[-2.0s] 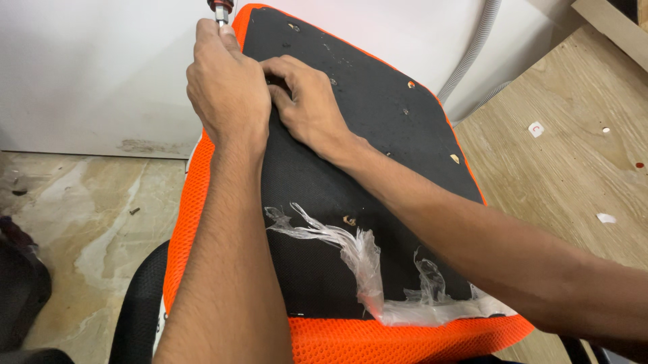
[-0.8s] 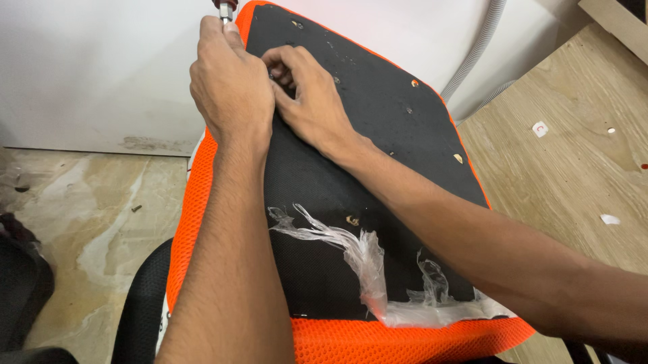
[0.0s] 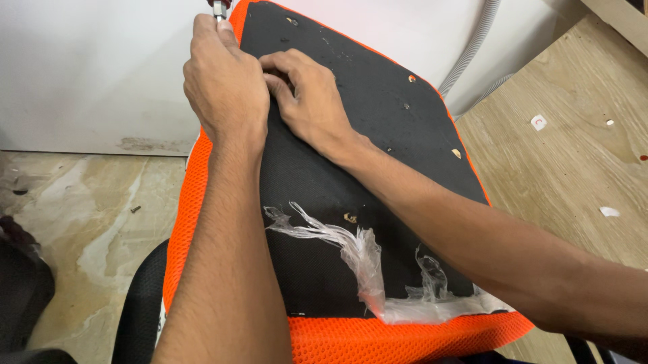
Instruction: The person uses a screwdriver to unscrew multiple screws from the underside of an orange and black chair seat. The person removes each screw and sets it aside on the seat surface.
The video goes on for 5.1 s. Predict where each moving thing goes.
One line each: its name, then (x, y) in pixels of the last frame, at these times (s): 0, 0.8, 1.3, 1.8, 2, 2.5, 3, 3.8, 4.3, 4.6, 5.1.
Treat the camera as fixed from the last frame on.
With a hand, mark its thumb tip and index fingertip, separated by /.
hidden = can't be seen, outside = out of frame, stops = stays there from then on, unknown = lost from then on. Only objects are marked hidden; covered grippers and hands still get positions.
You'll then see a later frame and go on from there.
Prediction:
red and black screwdriver: (219, 7) (222, 6) (219, 10) (221, 11) (221, 9) (221, 9) (222, 12) (233, 30) (223, 42) (228, 39) (237, 33)
small dark screw: hidden hidden hidden hidden hidden hidden (269, 68) (411, 107) (455, 119) (453, 111) (413, 129)
left hand: (224, 25)/(228, 37) (226, 25)/(230, 41) (224, 26)/(231, 39) (226, 26)/(228, 36) (225, 29)/(229, 41) (224, 29)/(229, 42) (225, 25)/(229, 39) (225, 47)/(228, 55) (209, 66)/(219, 86) (220, 47)/(215, 54) (221, 45)/(219, 47)
right hand: (268, 79)/(262, 67) (270, 80)/(254, 64) (267, 77)/(261, 66) (266, 81)/(252, 57) (266, 76)/(261, 64) (273, 81)/(249, 66) (266, 76)/(254, 63) (394, 78)/(393, 90) (462, 113)/(451, 122) (460, 103)/(451, 113) (453, 88)/(445, 95)

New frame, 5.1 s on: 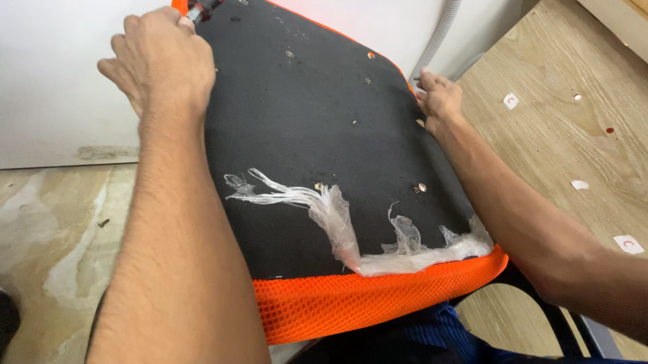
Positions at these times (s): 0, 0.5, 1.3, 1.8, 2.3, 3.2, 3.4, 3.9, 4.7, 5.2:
red and black screwdriver: (200, 10) (300, 15) (299, 17) (304, 23) (307, 22) (319, 27) stops
orange and black chair seat: (316, 152) (293, 143) (293, 148) (293, 159) (304, 163) stops
small dark screw: (386, 109) (307, 140) hidden hidden hidden hidden hidden hidden hidden hidden
left hand: (184, 22)/(184, 26) (281, 47)/(290, 54) (285, 50)/(299, 61) (289, 52)/(300, 66) (292, 51)/(306, 65) (301, 55)/(316, 73) stops
right hand: (423, 69)/(417, 77) (307, 149)/(300, 132) (319, 169)/(313, 157) (326, 176)/(318, 166) (329, 177)/(334, 166) (319, 164)/(331, 157) (325, 175)/(317, 157) (320, 167)/(318, 160) (311, 168)/(313, 154) (323, 171)/(314, 151)

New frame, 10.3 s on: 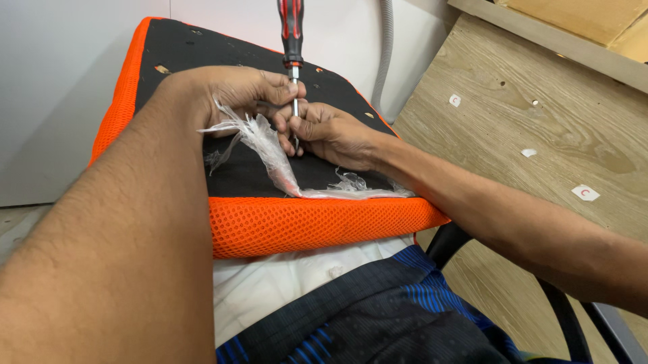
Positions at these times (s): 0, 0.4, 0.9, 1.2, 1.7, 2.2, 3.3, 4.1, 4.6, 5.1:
red and black screwdriver: (293, 61) (300, 55) (305, 53) (301, 51) (299, 53) (290, 52) (290, 53) (300, 56) (289, 53) (293, 56)
left hand: (295, 88)/(303, 99) (307, 92)/(307, 92) (306, 86)/(298, 78) (304, 81)/(296, 73) (304, 80)/(297, 69) (297, 81)/(299, 79) (291, 92)/(297, 89) (294, 98)/(301, 95) stops
right hand: (290, 121)/(285, 130) (285, 118)/(283, 123) (282, 118)/(281, 118) (280, 120)/(279, 119) (278, 123)/(277, 119) (282, 118)/(273, 119) (281, 130)/(276, 126) (276, 135)/(274, 132) (276, 137)/(275, 132) (273, 141)/(276, 138)

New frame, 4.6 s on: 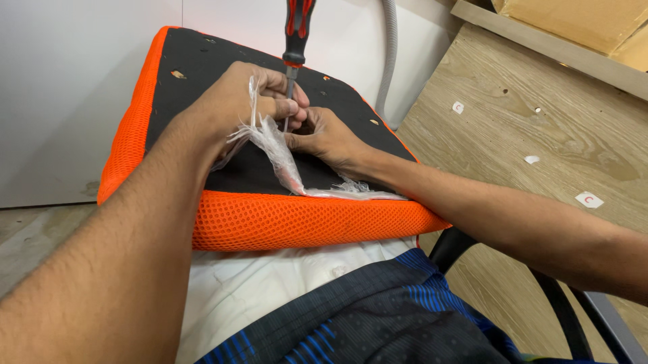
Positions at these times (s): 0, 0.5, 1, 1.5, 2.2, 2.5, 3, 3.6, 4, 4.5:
red and black screwdriver: (294, 61) (298, 63) (296, 60) (298, 61) (300, 68) (306, 67) (303, 63) (293, 61) (299, 65) (301, 68)

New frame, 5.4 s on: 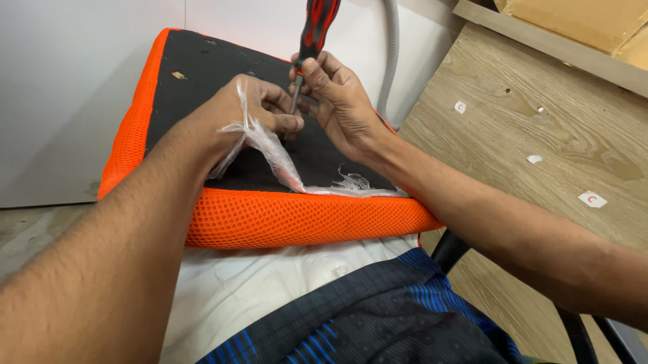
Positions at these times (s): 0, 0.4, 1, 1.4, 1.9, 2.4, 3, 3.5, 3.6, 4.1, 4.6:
left hand: (298, 126)/(296, 123) (295, 128)/(299, 128) (297, 133)/(295, 131) (297, 134)/(296, 134) (294, 134)/(295, 138) (289, 137)/(292, 140) (293, 135)/(293, 139) (291, 130)/(290, 135) (291, 132)/(285, 133) (293, 130)/(287, 133) (295, 131)/(292, 136)
right hand: (308, 65)/(302, 60) (308, 65)/(291, 61) (308, 67)/(302, 66) (304, 69)/(286, 62) (298, 69)/(287, 69) (301, 69)/(281, 70) (301, 71)/(284, 71) (301, 66)/(284, 67) (298, 66)/(294, 68) (295, 63)/(294, 67) (293, 63)/(299, 69)

